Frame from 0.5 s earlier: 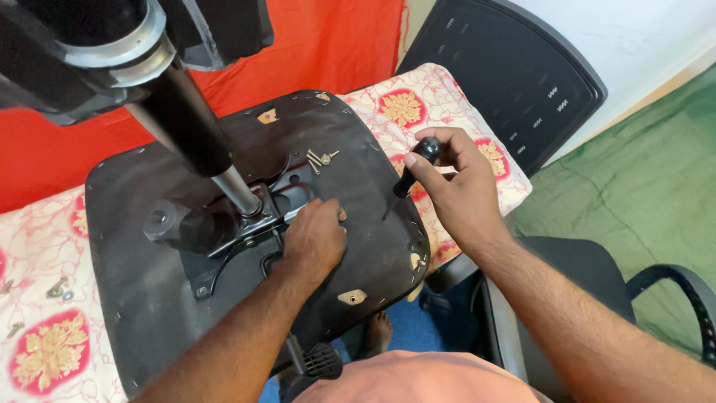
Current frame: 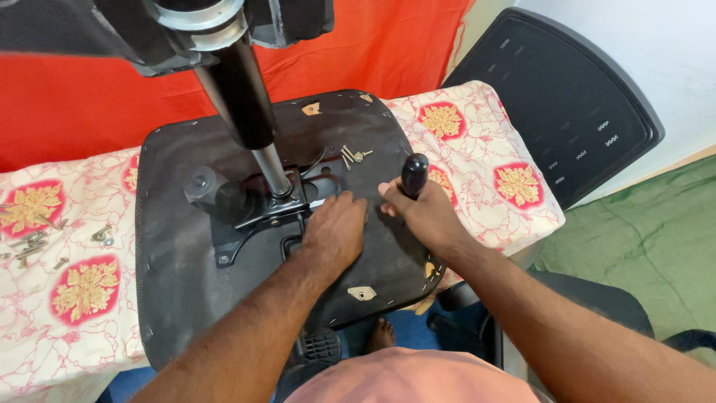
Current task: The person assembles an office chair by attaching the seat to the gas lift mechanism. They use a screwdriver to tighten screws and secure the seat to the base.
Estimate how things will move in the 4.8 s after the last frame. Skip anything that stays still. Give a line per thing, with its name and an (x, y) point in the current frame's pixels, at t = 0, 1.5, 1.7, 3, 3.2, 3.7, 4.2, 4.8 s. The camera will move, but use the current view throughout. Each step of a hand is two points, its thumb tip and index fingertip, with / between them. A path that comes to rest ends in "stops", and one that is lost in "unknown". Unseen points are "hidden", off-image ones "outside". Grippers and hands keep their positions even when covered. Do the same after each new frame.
black-handled screwdriver: (411, 188) (396, 202) (402, 192) hidden hidden hidden (355, 204) hidden
chair base with gas lift and tilt mechanism: (246, 110) (246, 110) (246, 110) (194, 101) (214, 108) (225, 124) (190, 131) (190, 131)
left hand: (355, 224)/(360, 211) (337, 200)/(338, 199) (295, 214)/(298, 213) (186, 256)/(188, 275) (183, 236)/(183, 246) (196, 216)/(192, 217) (190, 281)/(168, 237) (191, 323)/(127, 260)
right hand: (382, 188)/(385, 202) (380, 195)/(382, 190) (391, 197)/(407, 169) (137, 127)/(154, 92) (162, 133)/(177, 99) (199, 159)/(203, 118) (262, 239)/(272, 181) (322, 285)/(319, 203)

